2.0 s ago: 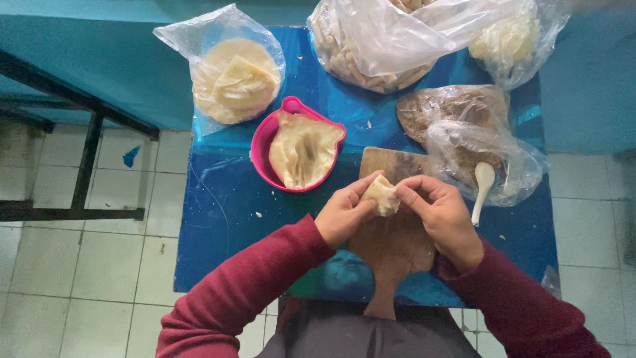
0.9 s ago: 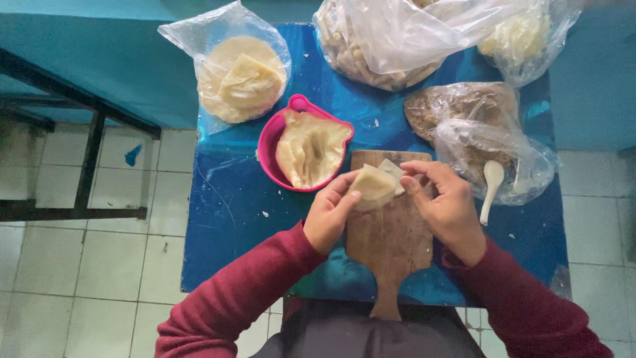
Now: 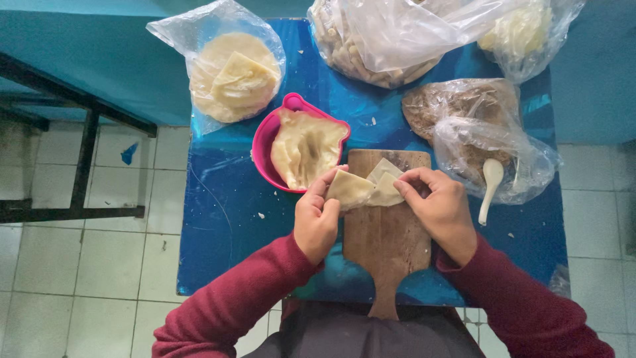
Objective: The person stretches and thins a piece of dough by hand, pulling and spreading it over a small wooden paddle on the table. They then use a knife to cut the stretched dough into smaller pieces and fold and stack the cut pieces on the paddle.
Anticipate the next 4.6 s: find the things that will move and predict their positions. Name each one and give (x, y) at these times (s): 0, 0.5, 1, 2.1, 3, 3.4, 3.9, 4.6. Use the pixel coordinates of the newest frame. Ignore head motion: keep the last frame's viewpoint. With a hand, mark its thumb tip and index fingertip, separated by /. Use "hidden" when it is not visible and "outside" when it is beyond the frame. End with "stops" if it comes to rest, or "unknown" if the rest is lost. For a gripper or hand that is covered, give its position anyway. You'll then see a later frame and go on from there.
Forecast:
stack of thin dough wrappers: (349, 190) (358, 188) (377, 196) (360, 182) (361, 185) (366, 187) (385, 205) (436, 234)
left hand: (337, 201)/(346, 168) (344, 201)/(357, 166) (368, 217)/(372, 171) (351, 189)/(355, 160) (351, 200)/(357, 161) (353, 207)/(363, 161) (375, 227)/(379, 173) (368, 244)/(386, 180)
right hand: (399, 185)/(403, 180) (393, 187)/(398, 179) (384, 213)/(386, 199) (393, 219)/(395, 209) (406, 200)/(416, 199) (408, 203)/(422, 199) (390, 222)/(390, 212) (420, 222)/(409, 216)

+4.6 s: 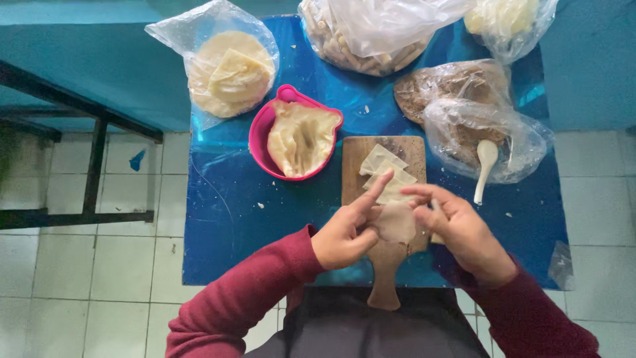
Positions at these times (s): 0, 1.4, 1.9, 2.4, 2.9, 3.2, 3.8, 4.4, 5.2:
stack of thin dough wrappers: (437, 221) (416, 201) (440, 209) (402, 217) (394, 222) (463, 211) hidden hidden (396, 236)
thin triangular dough piece: (395, 222) (390, 206) (393, 202) stops
thin triangular dough piece: hidden hidden hidden hidden hidden (376, 221) (385, 212) (389, 215) (392, 212)
left hand: (370, 234)/(385, 169) (378, 210)/(375, 193) (379, 224)/(378, 221) (388, 235)/(406, 236) (388, 234)/(391, 231) (368, 222)/(379, 215) (379, 217)/(368, 199) (384, 228)/(372, 197) (389, 237)/(402, 223)
right hand: (421, 210)/(410, 205) (396, 196)/(399, 190) (424, 197)/(434, 178) (409, 242)/(413, 226) (408, 232)/(410, 226) (477, 210)/(475, 201) (402, 219)/(402, 213) (410, 216)/(421, 198) (405, 249)/(409, 225)

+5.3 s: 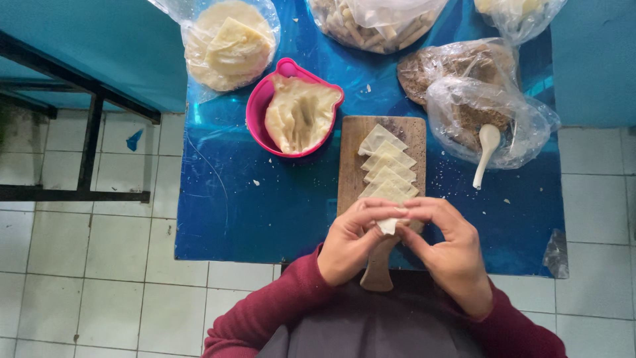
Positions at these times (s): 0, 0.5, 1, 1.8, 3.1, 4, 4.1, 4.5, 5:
stack of thin dough wrappers: (390, 224) (401, 230) (390, 212) (396, 208) stops
left hand: (389, 227)/(401, 212) (396, 236)/(388, 226) (383, 213)/(376, 206) (340, 213)/(333, 208) (540, 357)/(534, 339) (379, 237)/(380, 205) (379, 236)/(380, 205) (379, 232)/(373, 195) (377, 196)/(369, 156)
right hand: (399, 231)/(406, 214) (408, 230)/(407, 221) (398, 206)/(401, 200) (351, 174)/(338, 143) (331, 150)/(324, 135) (439, 203)/(401, 184) (446, 200)/(416, 187) (430, 201)/(390, 180) (423, 190)/(385, 172)

